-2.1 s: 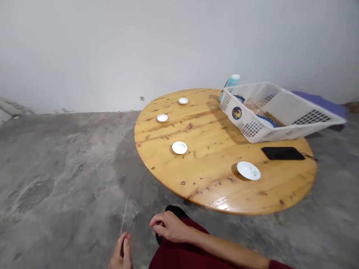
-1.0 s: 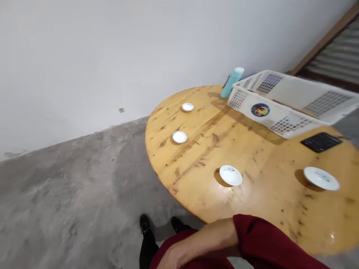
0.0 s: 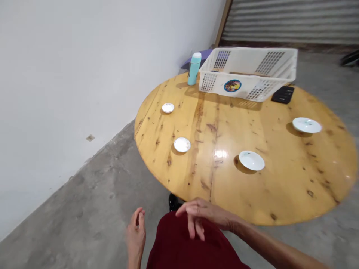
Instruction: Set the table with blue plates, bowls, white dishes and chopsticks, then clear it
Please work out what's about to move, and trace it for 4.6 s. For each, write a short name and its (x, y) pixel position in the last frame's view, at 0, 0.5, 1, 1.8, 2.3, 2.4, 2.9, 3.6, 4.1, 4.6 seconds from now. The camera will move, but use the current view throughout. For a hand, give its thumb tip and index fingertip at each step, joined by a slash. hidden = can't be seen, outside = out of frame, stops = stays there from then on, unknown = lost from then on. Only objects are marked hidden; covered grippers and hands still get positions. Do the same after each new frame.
small white dish: (168, 108) (168, 108) (168, 108) (182, 145) (182, 146) (183, 145) (175, 161) (197, 199) (225, 212) (290, 234)
left hand: (141, 213)/(142, 209) (148, 150)/(149, 153) (161, 108)/(161, 113) (175, 133)/(176, 135) (179, 134)/(178, 135) (180, 134)/(178, 135) (174, 151)/(173, 155) (194, 184)/(192, 189) (224, 200)/(223, 201) (298, 226)/(294, 230)
right hand: (187, 211)/(177, 219) (190, 166)/(188, 172) (175, 158)/(176, 166) (188, 138)/(189, 140) unknown

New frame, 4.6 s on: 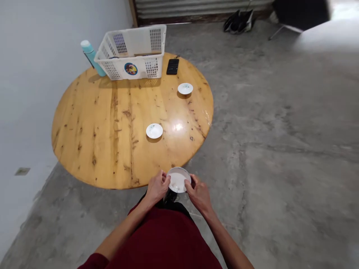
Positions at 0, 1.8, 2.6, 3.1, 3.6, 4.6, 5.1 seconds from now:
small white dish: (178, 180) (148, 135) (170, 129) (207, 115) (209, 94) (186, 88) (186, 88)
left hand: (168, 176)/(168, 179) (146, 133)/(143, 135) (175, 122)/(171, 124) (218, 102)/(210, 109) unknown
right hand: (186, 179)/(183, 177) (154, 127)/(156, 128) (183, 121)/(180, 122) (226, 104)/(220, 106) (220, 84)/(215, 87) (188, 78)/(184, 83) (187, 79)/(183, 84)

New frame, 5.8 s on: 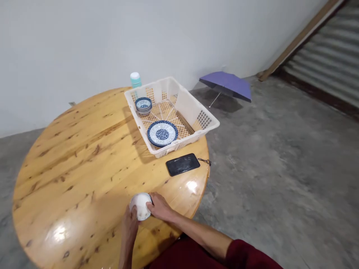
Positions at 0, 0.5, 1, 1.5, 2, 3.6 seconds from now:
small white dish: (141, 206) (166, 217) (184, 218) (195, 225) (234, 194) (175, 105)
left hand: (134, 206)/(137, 207) (164, 215)/(160, 217) (180, 218)/(175, 212) (188, 225)/(187, 217) (228, 194)/(224, 193) (170, 104)/(173, 110)
right hand: (148, 203)/(148, 201) (174, 213)/(172, 211) (193, 218)/(189, 214) (207, 227)/(201, 222) (245, 193)/(237, 191) (180, 106)/(179, 106)

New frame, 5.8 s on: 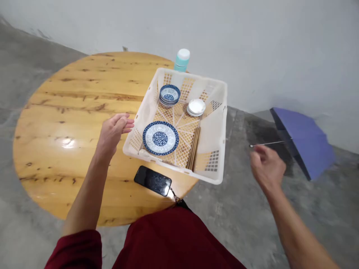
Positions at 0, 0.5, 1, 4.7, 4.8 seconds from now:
blue patterned plate: (160, 138) (160, 138) (160, 138) outside outside
left hand: (126, 118)/(130, 118) (102, 176)/(106, 169) (150, 239)/(146, 227) outside outside
right hand: (253, 153)/(248, 145) (214, 230)/(213, 228) (216, 248)/(212, 243) outside/(64, 257) outside/(56, 263)

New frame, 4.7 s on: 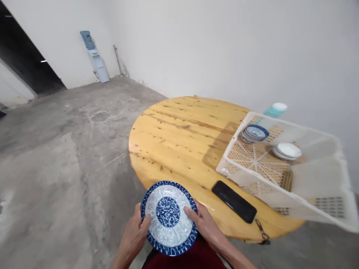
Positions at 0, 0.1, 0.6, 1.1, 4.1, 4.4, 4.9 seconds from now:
blue patterned plate: (169, 216) (157, 216) (147, 180) (147, 147) (186, 119) (188, 116) (182, 126)
left hand: (150, 212)/(149, 210) (140, 212)/(140, 209) (135, 173)/(136, 174) (139, 139)/(140, 140) (182, 110)/(185, 110) unknown
right hand: (182, 206)/(178, 201) (171, 207)/(169, 202) (159, 175)/(158, 175) (156, 147)/(156, 148) (187, 122)/(191, 125) (188, 122)/(190, 122) (176, 133)/(182, 133)

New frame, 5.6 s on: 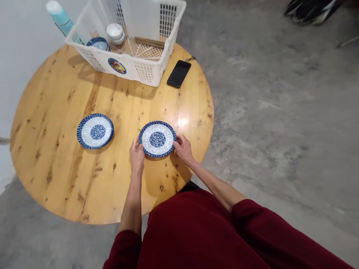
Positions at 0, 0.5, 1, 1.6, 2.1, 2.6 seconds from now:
right hand: (174, 143)/(172, 139) (177, 140)/(176, 141) (186, 141)/(186, 141) (196, 155)/(192, 158) (188, 173)/(186, 173) (156, 216)/(157, 214)

